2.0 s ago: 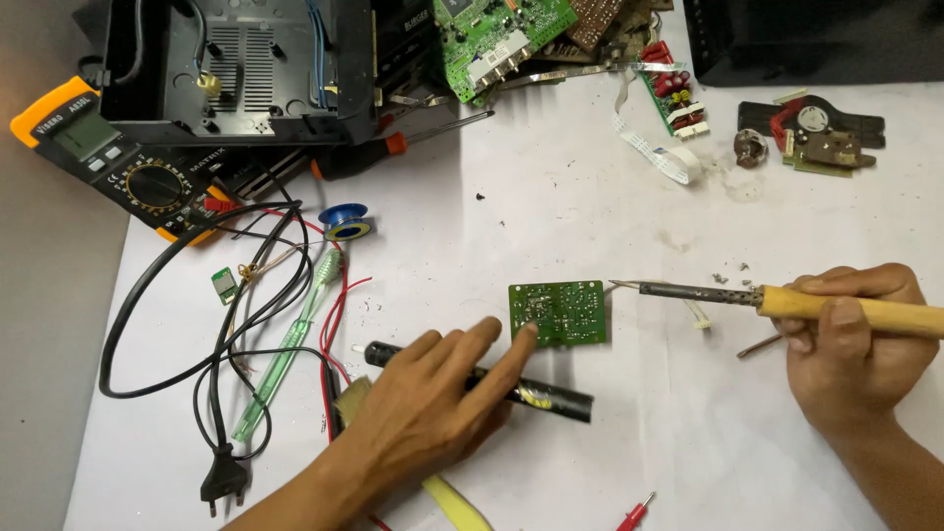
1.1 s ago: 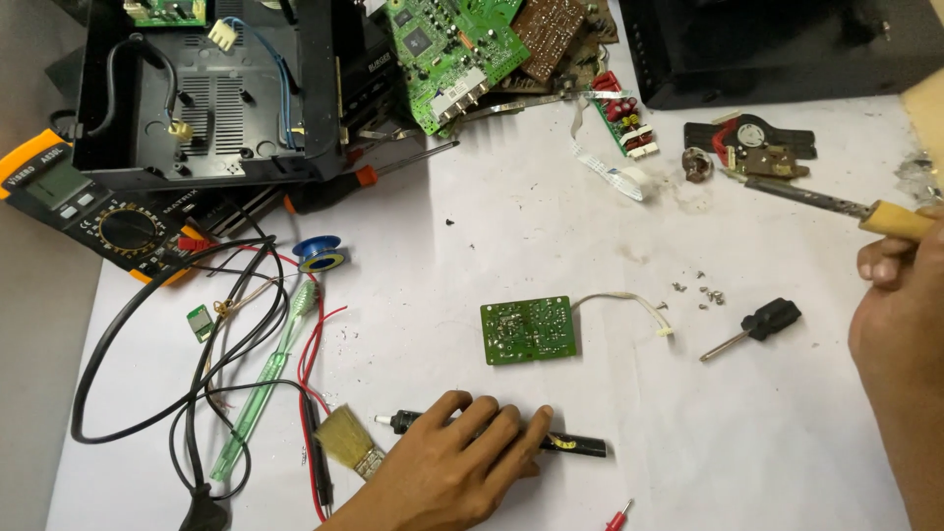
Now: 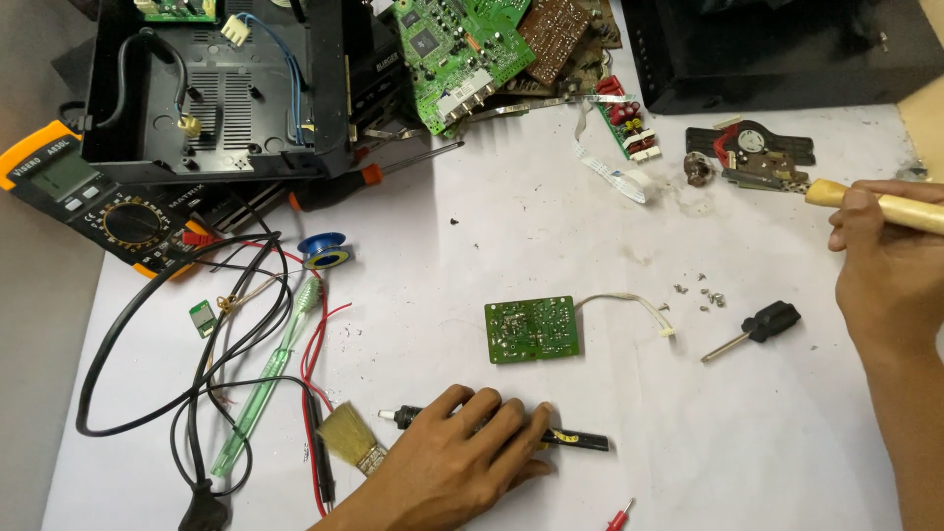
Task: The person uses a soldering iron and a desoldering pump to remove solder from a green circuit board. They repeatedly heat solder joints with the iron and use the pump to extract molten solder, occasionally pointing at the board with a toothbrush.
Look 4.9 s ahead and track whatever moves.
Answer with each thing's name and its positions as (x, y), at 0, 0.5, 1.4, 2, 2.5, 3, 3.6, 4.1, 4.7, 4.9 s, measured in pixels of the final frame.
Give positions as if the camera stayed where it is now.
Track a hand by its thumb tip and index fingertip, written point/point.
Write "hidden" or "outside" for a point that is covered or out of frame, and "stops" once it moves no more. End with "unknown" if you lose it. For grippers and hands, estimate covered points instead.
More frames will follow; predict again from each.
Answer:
soldering iron with wooden handle: (829, 193) (843, 195) (716, 310) stops
black and yellow desoldering pump: (497, 429) (497, 427) (498, 400) stops
left hand: (555, 457)/(547, 402) (557, 456)/(546, 403) (538, 419)/(522, 370) stops
right hand: (857, 183)/(864, 193) (897, 195)/(879, 191) (744, 296)/(738, 302) (738, 295)/(736, 303) (738, 293)/(732, 302) (737, 297)/(734, 303) (737, 296)/(733, 303) (739, 297)/(732, 303) stops

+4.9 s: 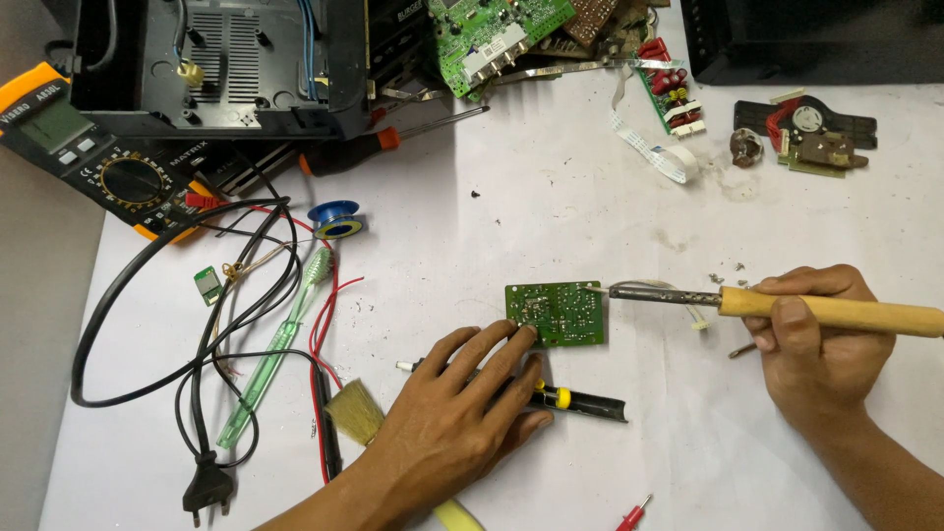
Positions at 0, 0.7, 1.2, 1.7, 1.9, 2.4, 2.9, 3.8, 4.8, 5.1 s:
soldering iron with wooden handle: (752, 302) (749, 303) (749, 304) (749, 304) (748, 304) (755, 302) (753, 302) (750, 322) stops
right hand: (786, 290)/(778, 299) (779, 292)/(774, 298) (779, 292)/(773, 298) (780, 294)/(773, 298) (778, 293)/(773, 299) (790, 289)/(785, 298) (789, 289)/(779, 298) (786, 306)/(780, 315) stops

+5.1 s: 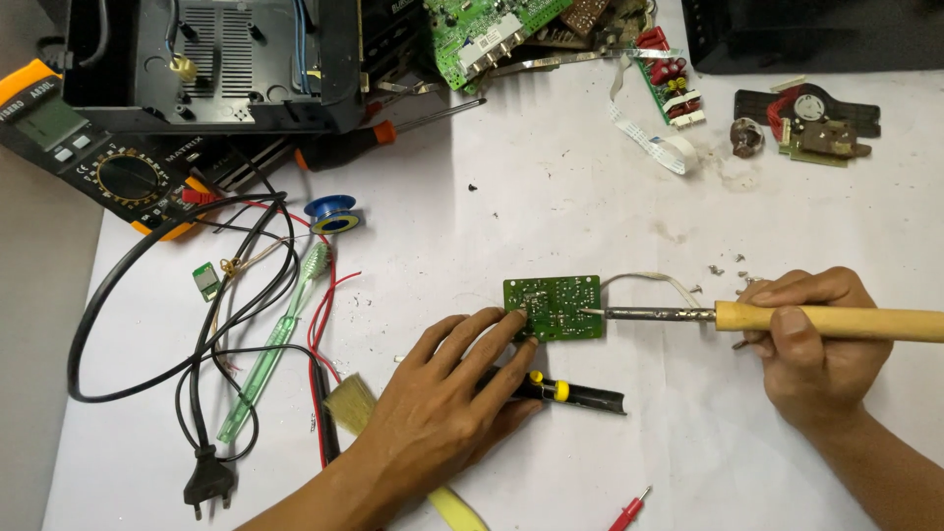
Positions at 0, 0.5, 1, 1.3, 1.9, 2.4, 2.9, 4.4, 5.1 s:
soldering iron with wooden handle: (748, 317) (748, 317) (749, 317) (749, 318) (749, 318) (754, 311) (755, 309) (759, 300) (740, 306)
left hand: (544, 396)/(532, 345) (544, 393)/(535, 344) (543, 394)/(534, 343) (543, 394)/(534, 343) (541, 394)/(533, 343) (539, 394)/(530, 359) (530, 382)/(525, 358) (540, 386)/(525, 356) (510, 356)/(506, 322)
right hand: (781, 302)/(774, 308) (782, 303)/(775, 309) (783, 305)/(776, 309) (782, 304)/(775, 308) (784, 304)/(776, 308) (796, 296)/(785, 298) (796, 296)/(787, 298) (800, 294)/(799, 290) (785, 315)/(775, 294)

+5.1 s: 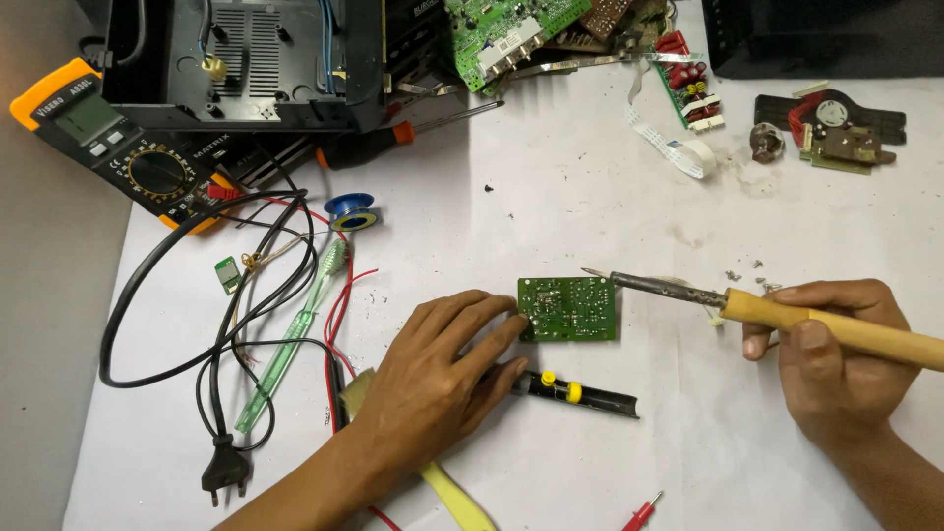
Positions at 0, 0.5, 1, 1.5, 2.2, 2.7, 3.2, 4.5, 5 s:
soldering iron with wooden handle: (757, 311) (751, 323) (743, 331) (736, 329) stops
left hand: (524, 355)/(521, 321) (535, 374)/(536, 331) (539, 379)/(536, 326) stops
right hand: (804, 321)/(793, 300) (786, 328)/(789, 315) (774, 333)/(786, 324) (774, 329)/(774, 321) stops

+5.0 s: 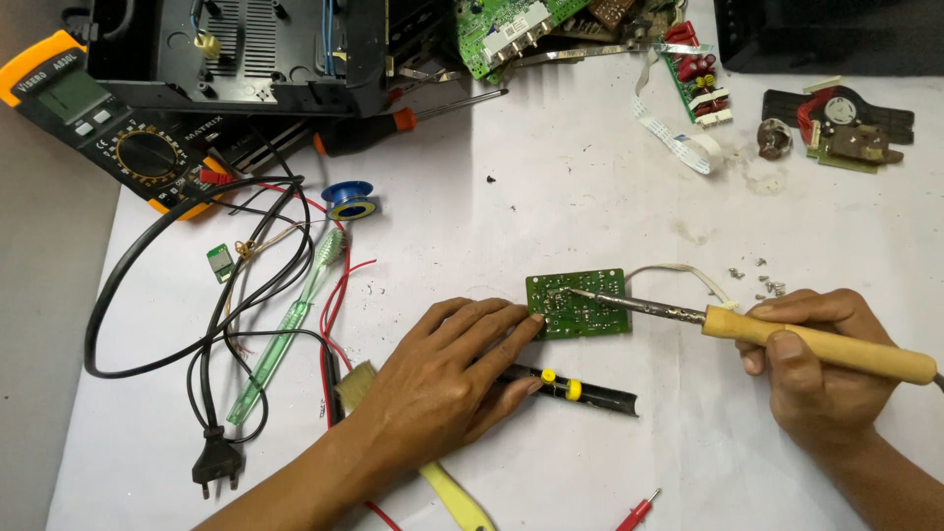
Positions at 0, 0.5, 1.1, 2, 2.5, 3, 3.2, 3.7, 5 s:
soldering iron with wooden handle: (736, 327) (735, 326) (734, 328) (738, 309) (739, 298) (744, 298) (755, 296) (757, 291) (738, 298)
right hand: (777, 326)/(774, 316) (776, 325)/(772, 318) (777, 327)/(772, 318) (792, 327)/(773, 298) (800, 305)/(769, 285) (804, 306)/(781, 285) (821, 299)/(791, 282) (829, 293)/(791, 282) (795, 310)/(769, 291)

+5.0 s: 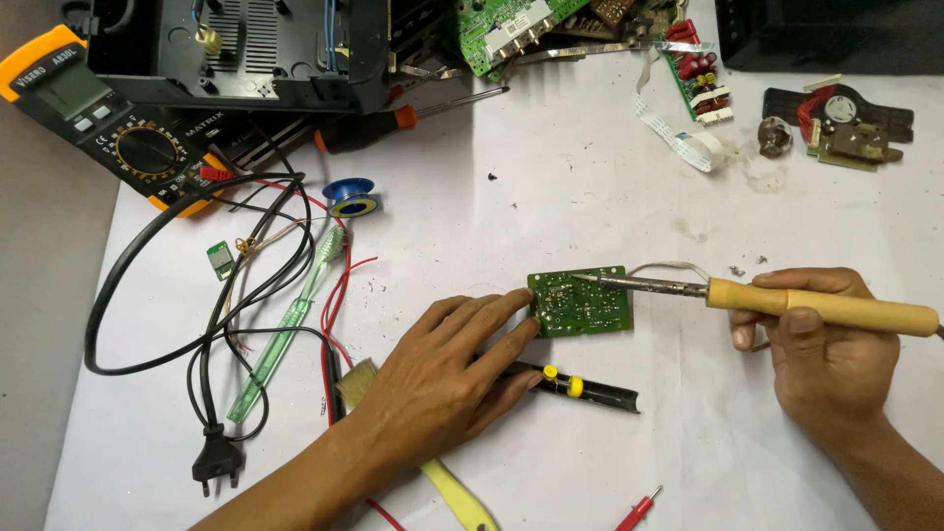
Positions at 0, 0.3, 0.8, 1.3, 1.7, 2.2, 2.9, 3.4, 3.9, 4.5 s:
black and yellow desoldering pump: (529, 375) (529, 375) (529, 375) (529, 375) (529, 375) (528, 376) (434, 293) (352, 279) (379, 254) (409, 288)
left hand: (541, 369)/(537, 324) (541, 369)/(535, 324) (541, 368)/(535, 326) (541, 368)/(535, 326) (541, 369)/(538, 324) (547, 377)/(538, 328) (457, 329)/(426, 288) (275, 259)/(390, 319) (431, 289)/(422, 252) (457, 296)/(424, 279)

